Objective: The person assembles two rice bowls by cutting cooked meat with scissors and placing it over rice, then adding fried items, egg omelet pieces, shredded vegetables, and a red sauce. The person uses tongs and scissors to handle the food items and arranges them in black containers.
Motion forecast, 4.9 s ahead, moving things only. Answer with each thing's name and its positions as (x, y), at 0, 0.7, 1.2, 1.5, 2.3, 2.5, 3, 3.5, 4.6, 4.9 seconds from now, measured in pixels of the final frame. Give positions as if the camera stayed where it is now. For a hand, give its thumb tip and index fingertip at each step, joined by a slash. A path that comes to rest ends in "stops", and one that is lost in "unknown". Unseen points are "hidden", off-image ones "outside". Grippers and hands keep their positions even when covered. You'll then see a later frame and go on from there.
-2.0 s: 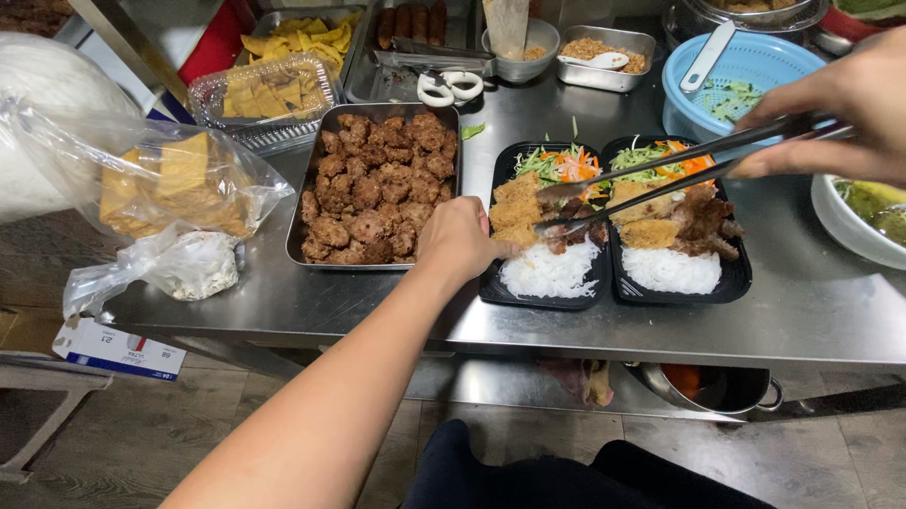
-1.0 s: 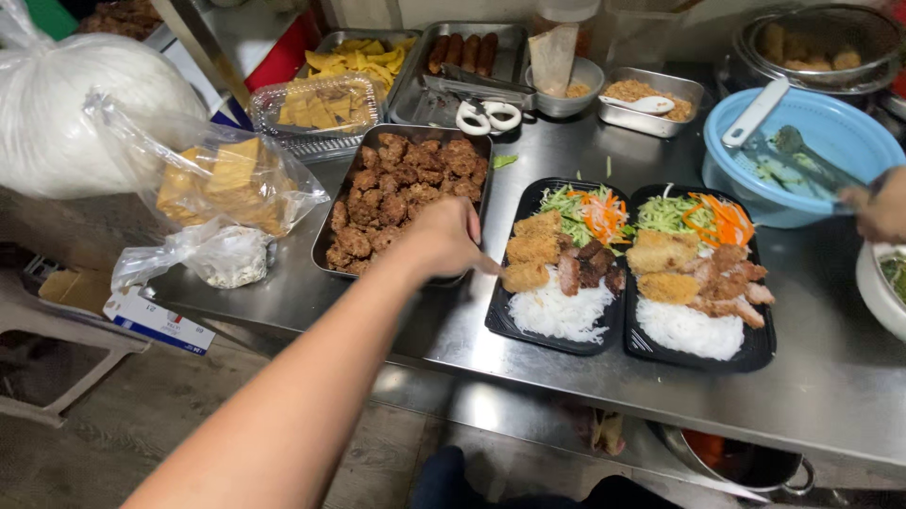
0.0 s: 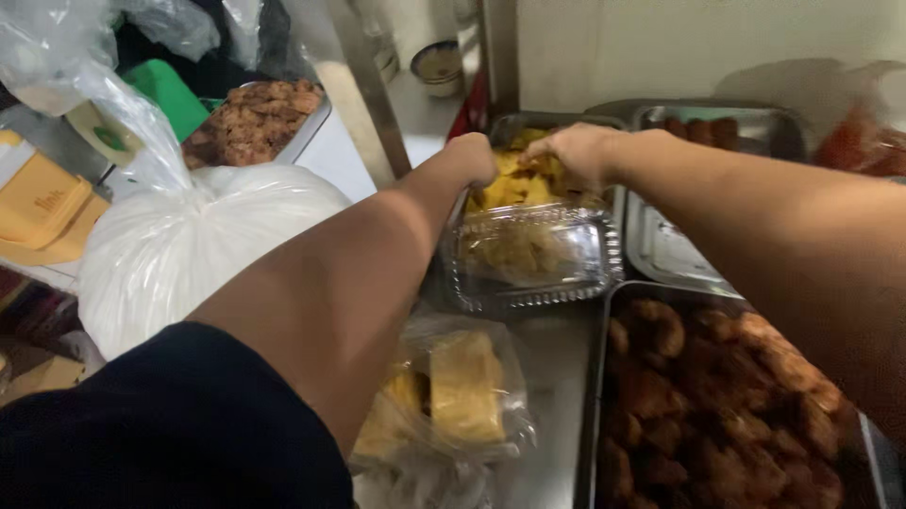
yellow omelet triangle: hidden (586, 124) (755, 150) (763, 169) (789, 191) (904, 243) outside outside outside outside
yellow omelet piece: hidden hidden hidden hidden (516, 144) (604, 136) outside outside outside outside
left hand: (494, 179)/(484, 166) (557, 127)/(549, 142) (557, 199)/(544, 194) (535, 208)/(535, 199) (529, 119)/(518, 107) (632, 99)/(627, 86) outside outside outside outside
right hand: (569, 202)/(521, 165) (589, 134)/(611, 144) (756, 148)/(747, 146) (779, 172)/(767, 172) (823, 205)/(819, 177) outside outside outside outside outside

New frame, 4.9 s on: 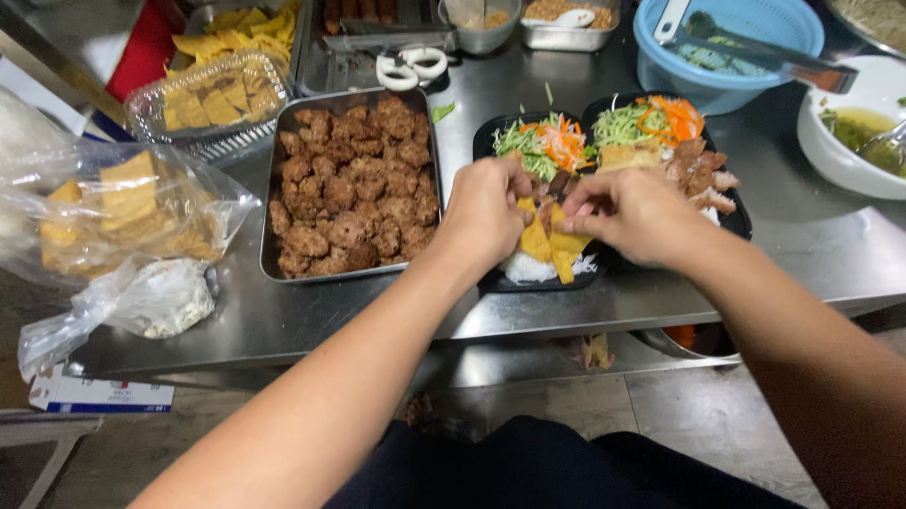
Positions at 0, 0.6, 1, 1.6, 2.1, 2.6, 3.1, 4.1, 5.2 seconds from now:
black meal container with sliced pork: (665, 173) (665, 173) (665, 173) (665, 173) (665, 173) (665, 173) (665, 173) (665, 173) (684, 185)
yellow omelet triangle: (566, 246) (566, 240) (565, 239) (631, 269) stops
yellow omelet piece: (535, 238) (541, 251) (543, 257) (588, 290) stops
yellow omelet piece: hidden hidden hidden hidden hidden hidden outside (708, 249) (783, 266)
small yellow omelet piece: hidden hidden hidden hidden hidden hidden hidden (678, 225) (751, 249)
left hand: (522, 213)/(518, 191) (532, 212)/(522, 212) (526, 240)/(514, 213) (341, 43)/(298, 15) (233, 88)/(231, 83) (253, 75)/(256, 68) outside (660, 221)/(658, 215) (448, 278)/(435, 258)
right hand: (564, 227)/(571, 215) (563, 223)/(568, 205) (550, 238)/(554, 210) (409, 66)/(406, 41) (284, 46)/(282, 32) (273, 86)/(270, 76) outside (728, 225)/(721, 221) (731, 250)/(717, 235)

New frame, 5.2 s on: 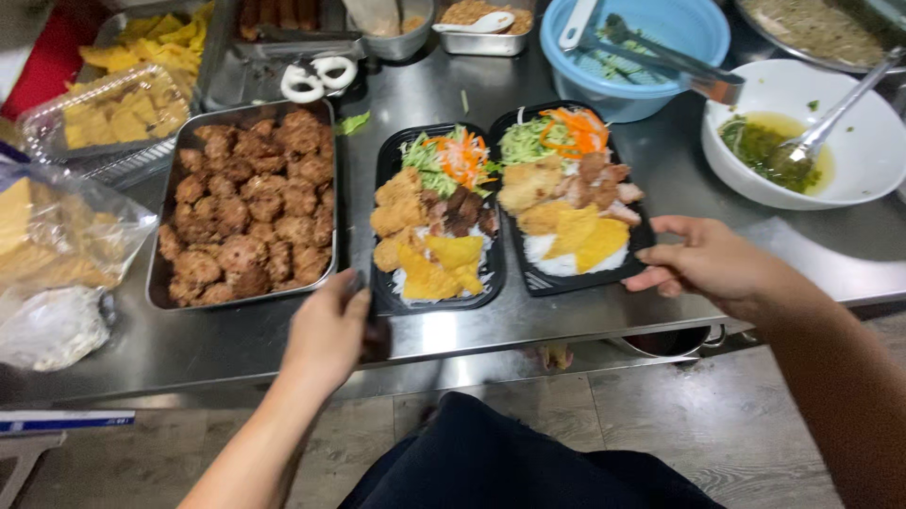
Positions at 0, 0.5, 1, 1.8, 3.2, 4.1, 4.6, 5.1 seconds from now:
black meal container with dark meat: (436, 219) (491, 238) (506, 233) (517, 250) stops
black meal container with sliced pork: (571, 197) (625, 226) (647, 229) stops
metal serving spork: (835, 115) (835, 115) (809, 118) (800, 137) outside (869, 191) (862, 190) (828, 229)
left hand: (363, 289)/(355, 268) (443, 302)/(451, 272) (427, 292)/(443, 274) (430, 297)/(439, 274) (438, 326)/(451, 320) (437, 150)/(440, 171) (438, 162)/(444, 172) (440, 154)/(444, 171)
right hand: (640, 253)/(634, 237) (707, 286)/(701, 272) (839, 92)/(842, 52) (831, 115)/(811, 95) outside outside outside (776, 245)/(770, 225)

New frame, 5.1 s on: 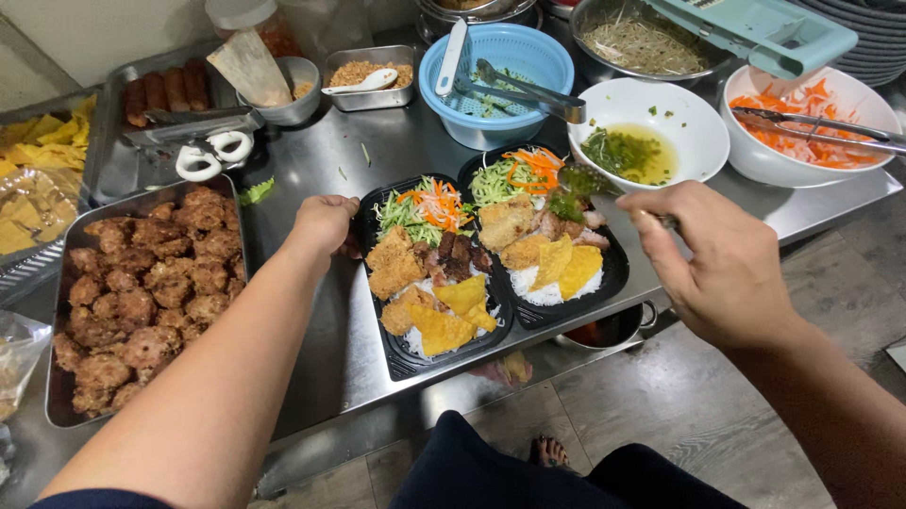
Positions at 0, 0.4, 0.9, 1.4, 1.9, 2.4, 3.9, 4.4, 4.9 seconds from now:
black meal container with dark meat: (433, 273) (433, 273) (433, 273) (433, 273) (433, 273) (433, 273) (334, 234) (325, 237) (325, 237)
metal serving spork: (623, 199) (680, 163) (685, 171) (690, 158) (479, 234) (527, 204) hidden hidden hidden
white soup spoon: (367, 82) (367, 82) (367, 82) (367, 82) (367, 82) (367, 82) (367, 82) (334, 91) (367, 68)
left hand: (356, 200)/(364, 215) (356, 199)/(365, 216) (358, 199)/(366, 217) (358, 195)/(366, 214) (356, 190)/(364, 209) (357, 197)/(366, 211) (265, 205)/(273, 210) (262, 213)/(265, 212) (252, 217)/(253, 220)
right hand: (631, 221)/(623, 206) (774, 146)/(746, 150) (755, 148)/(733, 156) (774, 141)/(753, 145) (513, 275)/(497, 253) (589, 201)/(570, 196) (526, 172)/(534, 173) (350, 105)/(338, 92) (343, 44)/(362, 39)

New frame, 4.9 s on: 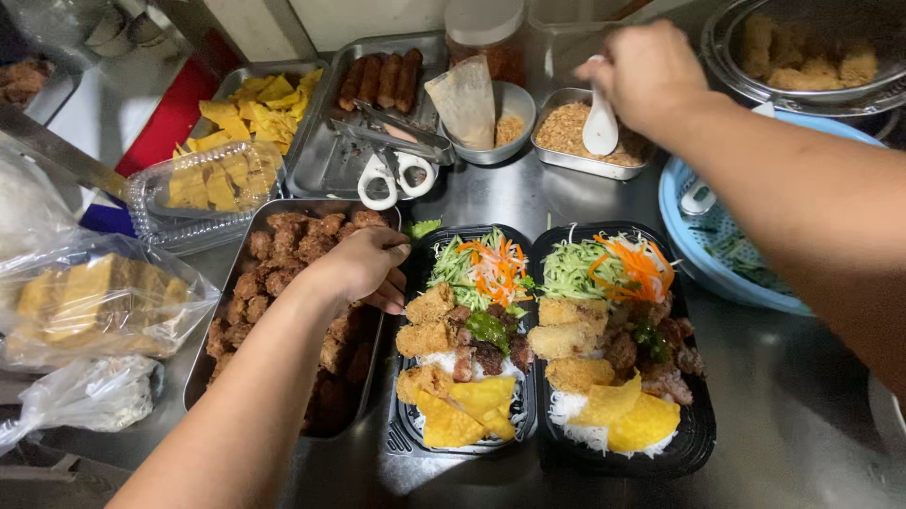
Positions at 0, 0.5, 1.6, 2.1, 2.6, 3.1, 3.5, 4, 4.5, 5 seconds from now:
white soup spoon: (600, 117) (638, 120) (487, 300) (634, 94) (636, 107) (673, 164) (714, 307) (724, 255) (638, 116) (590, 100)
white jar lid: (484, 16) (484, 16) (484, 16) (484, 16) (484, 16) (484, 16) (484, 16) (484, 16) (484, 16) outside
left hand: (407, 249)/(408, 243) (414, 241)/(412, 236) (417, 225)/(418, 224) (422, 227)/(421, 222) (417, 233)/(416, 230) (413, 231)/(417, 229) (417, 234)/(420, 234) (422, 237)/(417, 228) (403, 210)/(399, 205) (389, 136)/(391, 142)
right hand: (582, 74)/(608, 70) (674, 76)/(696, 86) (533, 202)/(544, 202) (707, 37)/(704, 48) (681, 35)/(685, 64) (753, 88)/(746, 108) (781, 186)/(791, 205) (807, 164)/(808, 177) (685, 73)/(732, 70) (481, 54)/outside

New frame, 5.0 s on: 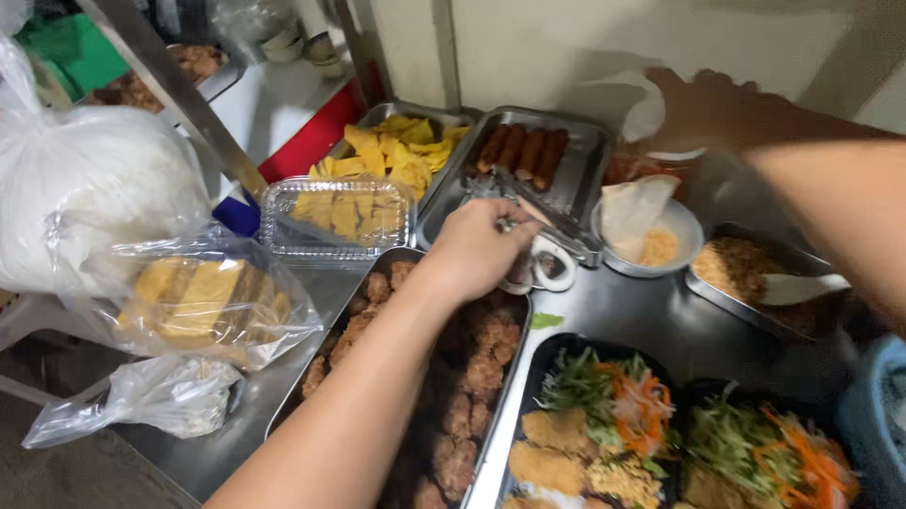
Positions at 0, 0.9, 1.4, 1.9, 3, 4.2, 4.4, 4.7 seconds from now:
clear jar of red chili sauce: (654, 153) (709, 98) (609, 355) (639, 354) (556, 315) (489, 279) (490, 283) (485, 269)
white jar lid: (651, 110) (669, 175) (710, 319) outside outside hidden hidden hidden
white chili-stained plastic spoon: hidden hidden hidden hidden (598, 380) (490, 339) (506, 342) (487, 388)
left hand: (534, 231)/(528, 232) (574, 178)/(579, 192) (526, 265)/(631, 289) (575, 260)/(654, 314) (454, 266)/(553, 278) (387, 263)/(489, 240) (394, 263)/(501, 247) (398, 259)/(500, 245)
right hand: (629, 161)/(662, 78) (710, 99)/(782, 66) (630, 301)/(723, 181) outside/(824, 370) (659, 382)/(673, 343) (592, 297)/(594, 286) (607, 300)/(608, 293) (560, 336)/(565, 324)

